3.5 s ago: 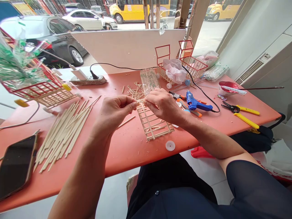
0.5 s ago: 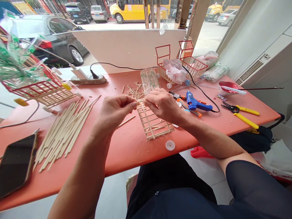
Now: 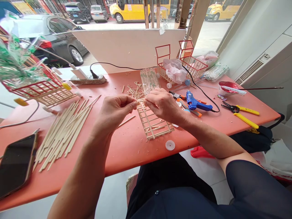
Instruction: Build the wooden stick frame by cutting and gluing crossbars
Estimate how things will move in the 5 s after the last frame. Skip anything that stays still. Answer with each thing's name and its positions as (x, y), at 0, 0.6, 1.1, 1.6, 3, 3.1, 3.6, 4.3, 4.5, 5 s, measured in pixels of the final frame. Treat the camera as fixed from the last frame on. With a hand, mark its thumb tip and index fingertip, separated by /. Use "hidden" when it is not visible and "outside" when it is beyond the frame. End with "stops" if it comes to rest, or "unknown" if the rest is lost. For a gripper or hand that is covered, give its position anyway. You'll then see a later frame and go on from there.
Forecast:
left hand: (139, 105)/(138, 106) (139, 105)/(138, 106) (139, 105)/(138, 106) (139, 105)/(138, 106) (139, 105)/(138, 106) (139, 105)/(138, 106) (139, 105)/(138, 106) (139, 104)/(138, 104) (139, 104)/(139, 104) (138, 102)/(140, 100)

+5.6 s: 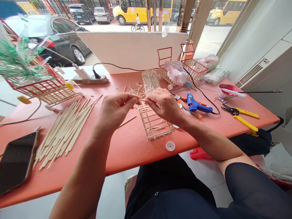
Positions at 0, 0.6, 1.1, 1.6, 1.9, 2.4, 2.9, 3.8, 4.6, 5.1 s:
left hand: (138, 99)/(141, 101) (139, 98)/(139, 102) (141, 100)/(139, 109) (142, 98)/(141, 104) (139, 101)/(142, 100) (139, 101)/(141, 104) (138, 99)/(140, 103) stops
right hand: (143, 100)/(145, 105) (142, 102)/(144, 106) (140, 102)/(144, 107) (141, 103)/(144, 108) (144, 100)/(147, 106) (143, 101)/(147, 106) (143, 100)/(146, 106) (143, 100)/(146, 106) (147, 93)/(146, 95) (148, 93)/(145, 95)

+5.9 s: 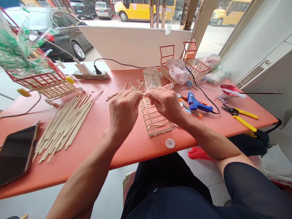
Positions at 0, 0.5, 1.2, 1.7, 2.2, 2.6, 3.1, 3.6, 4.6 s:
left hand: (141, 94)/(143, 101) (141, 94)/(143, 101) (138, 93)/(141, 98) (137, 92)/(140, 97) (137, 93)/(141, 98) (138, 93)/(142, 95) (138, 93)/(142, 99) (138, 93)/(141, 99) (137, 96)/(138, 106)

